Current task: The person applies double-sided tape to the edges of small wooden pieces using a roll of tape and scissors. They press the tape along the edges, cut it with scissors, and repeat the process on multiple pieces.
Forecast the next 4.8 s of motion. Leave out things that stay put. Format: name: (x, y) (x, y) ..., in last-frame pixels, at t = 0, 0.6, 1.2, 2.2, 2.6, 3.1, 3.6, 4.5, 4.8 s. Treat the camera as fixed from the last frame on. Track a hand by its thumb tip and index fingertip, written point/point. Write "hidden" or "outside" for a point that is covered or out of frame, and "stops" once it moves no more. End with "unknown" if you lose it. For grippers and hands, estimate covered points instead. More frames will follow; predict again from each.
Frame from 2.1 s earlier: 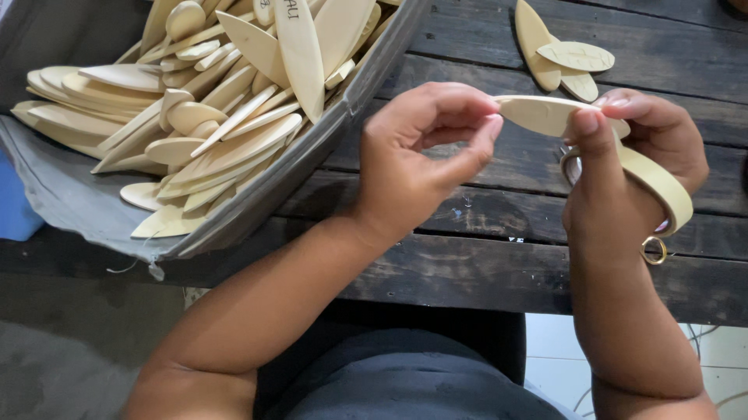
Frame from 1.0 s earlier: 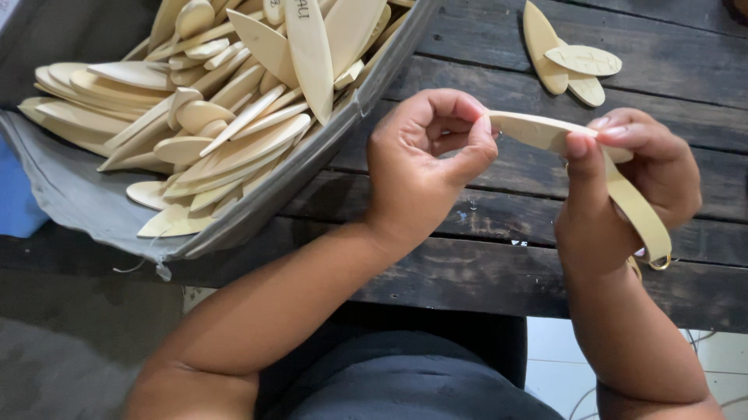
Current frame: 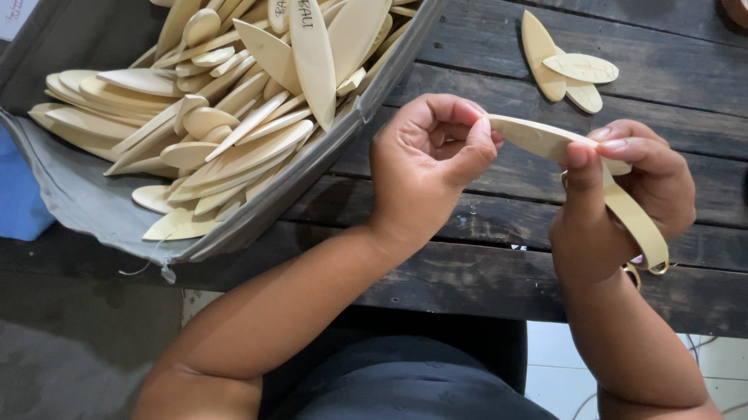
small surfboard-shaped wooden piece: (556, 142) (557, 138) (580, 134) (577, 138) (571, 142) (569, 142) (587, 134) (568, 143) (563, 145)
roll of cream double-sided tape: (617, 216) (621, 211) (636, 204) (631, 212) (628, 216) (626, 218) (637, 214) (627, 221) (623, 222)
left hand: (492, 126)/(481, 124) (511, 138)/(501, 111) (519, 144)/(518, 104) (503, 126)/(506, 123) (500, 125)/(498, 120) (497, 122)/(496, 119) (520, 143)/(510, 99) (509, 126)/(499, 124) (504, 122)/(494, 121)
right hand: (579, 142)/(607, 157) (583, 134)/(609, 142) (610, 129)/(634, 137) (603, 134)/(628, 145) (592, 140)/(622, 154) (591, 143)/(622, 158) (618, 138)/(640, 151) (592, 147)/(620, 157) (585, 146)/(610, 163)

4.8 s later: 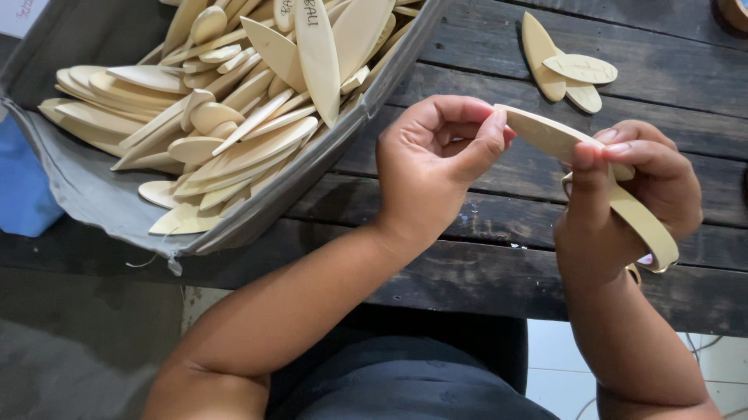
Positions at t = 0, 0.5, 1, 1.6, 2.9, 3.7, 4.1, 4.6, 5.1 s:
small surfboard-shaped wooden piece: (563, 141) (565, 140) (573, 140) (571, 140) (546, 135) (569, 137) (571, 134) (573, 134) (566, 137)
roll of cream double-sided tape: (623, 217) (627, 218) (637, 215) (635, 212) (605, 197) (623, 211) stops
left hand: (505, 119)/(495, 118) (506, 120)/(496, 117) (505, 122)/(493, 120) (525, 137)/(519, 114) (525, 142)/(535, 113) (511, 125)/(511, 115) (511, 130)/(513, 128) (506, 123)/(509, 120) (501, 118)/(501, 118)
right hand: (585, 142)/(610, 160) (586, 140)/(609, 156) (593, 138)/(620, 152) (590, 136)/(615, 149) (568, 130)/(589, 137) (582, 131)/(607, 148) (587, 126)/(611, 145) (594, 127)/(618, 145) (580, 131)/(606, 150)

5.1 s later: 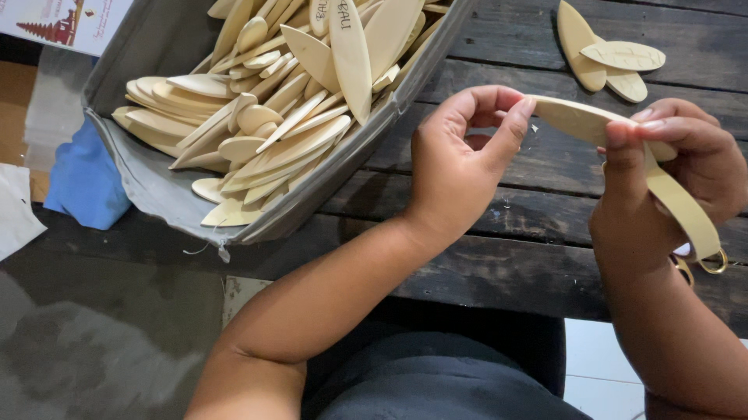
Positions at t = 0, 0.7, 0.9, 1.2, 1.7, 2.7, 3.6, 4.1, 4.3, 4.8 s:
roll of cream double-sided tape: (666, 207) (669, 207) (668, 208) (671, 202) (673, 196) (677, 195) (680, 196) (682, 198) stops
left hand: (529, 109)/(529, 109) (530, 109)/(525, 107) (531, 112)/(523, 106) (534, 111)/(528, 104) (538, 112)/(530, 103) (547, 111)/(546, 99) (537, 103)/(528, 105) (535, 97)/(531, 96) (535, 97)/(530, 99) (545, 107)/(543, 101)
right hand: (615, 119)/(645, 138) (617, 124)/(645, 141) (623, 125)/(652, 139) (632, 127)/(659, 139) (639, 116)/(662, 129) (635, 117)/(652, 125) (619, 122)/(641, 132) (632, 121)/(649, 130) (636, 117)/(654, 125) (638, 118)/(650, 129)

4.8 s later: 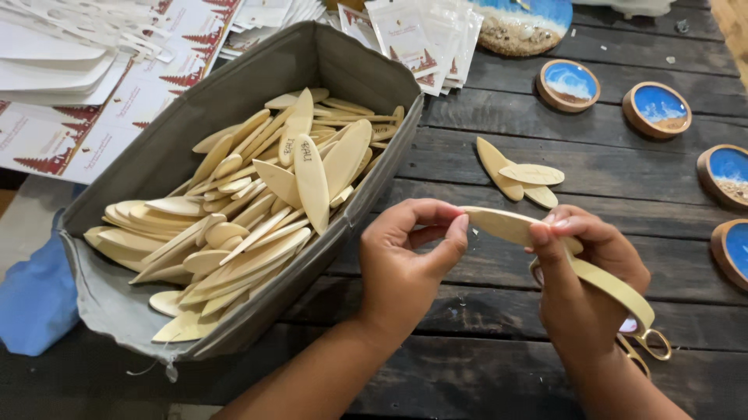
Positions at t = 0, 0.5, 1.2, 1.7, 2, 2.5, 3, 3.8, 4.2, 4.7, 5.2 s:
small surfboard-shaped wooden piece: (520, 230) (515, 232) (512, 236) (528, 236) (527, 230) (515, 232) (515, 232) (511, 233) (503, 235) (475, 242) (477, 242)
roll of cream double-sided tape: (594, 292) (593, 295) (592, 298) (600, 301) (596, 294) (583, 291) (583, 289) (580, 288) (573, 292) (572, 277) (588, 277)
left hand: (465, 221)/(463, 216) (458, 221)/(455, 224) (456, 218)/(449, 221) (462, 217)/(463, 209) (463, 219)/(470, 208) (472, 225)/(476, 208) (481, 235)/(476, 212) (477, 232)/(476, 215) (480, 236)/(480, 215) (482, 241)/(480, 228) (479, 245)/(469, 239)
right hand: (540, 226)/(552, 235) (534, 233)/(548, 240) (528, 237)/(542, 244) (547, 233)/(564, 241) (552, 227)/(567, 232) (534, 228)/(552, 235) (537, 225)/(554, 227) (535, 226)/(549, 230) (525, 230)/(540, 232) (538, 241)/(530, 226) (495, 231)/(508, 228)

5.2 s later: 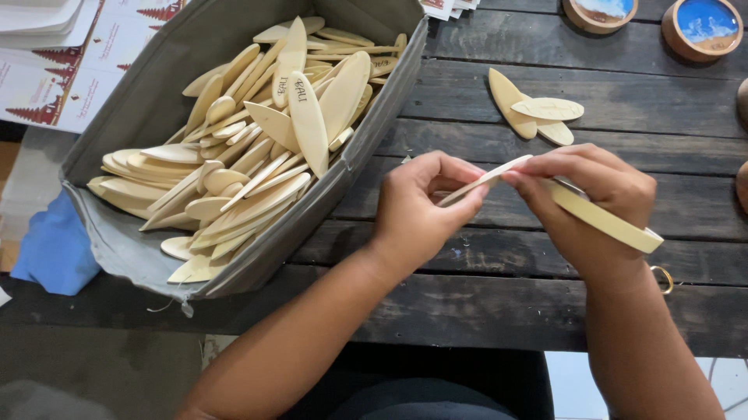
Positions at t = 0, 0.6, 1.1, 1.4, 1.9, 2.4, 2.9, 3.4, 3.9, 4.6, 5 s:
roll of cream double-sided tape: (598, 215) (582, 216) (576, 212) (586, 207) (589, 205) (589, 206) (582, 209) (603, 202) (593, 203) stops
left hand: (486, 184)/(476, 179) (475, 175)/(481, 164) (481, 182)/(478, 178) (484, 181)/(484, 174) (484, 181)/(485, 175) (482, 183)/(483, 180) (490, 183)/(479, 184) (484, 177)/(470, 181) (488, 183)/(482, 171) (497, 182)/(515, 164) (495, 182)/(509, 171)
right hand: (503, 169)/(518, 166) (489, 180)/(504, 176) (495, 175)/(511, 177) (503, 169)/(518, 170) (504, 167)/(518, 169) (502, 173)/(520, 171) (497, 178)/(523, 174) (502, 184)/(521, 170) (511, 167)/(527, 172) (513, 164)/(532, 173) (509, 168)/(525, 173)

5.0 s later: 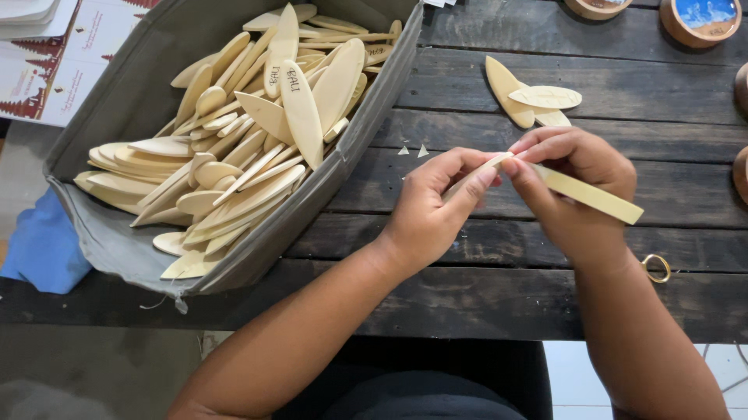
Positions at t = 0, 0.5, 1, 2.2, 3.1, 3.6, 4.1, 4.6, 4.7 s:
small surfboard-shaped wooden piece: (476, 176) (464, 181) (469, 187) (458, 185) (466, 179) (462, 182) (458, 183) stops
roll of cream double-sided tape: (584, 194) (586, 194) (594, 189) (576, 187) (577, 185) (576, 186) (563, 196) stops
left hand: (490, 173)/(505, 162) (480, 177)/(480, 177) (480, 180)/(478, 193) (484, 182)/(463, 193) (483, 182)/(481, 187) (487, 179)/(485, 188) (478, 175)/(478, 175) (473, 183)/(473, 182) (473, 179)/(475, 180)
right hand: (505, 159)/(521, 164) (505, 167)/(513, 160) (500, 176)/(516, 166) (491, 184)/(505, 171) (501, 171)/(512, 161) (496, 179)/(508, 168) (481, 180)/(490, 168) (480, 181)/(497, 173) (484, 182)/(496, 170)

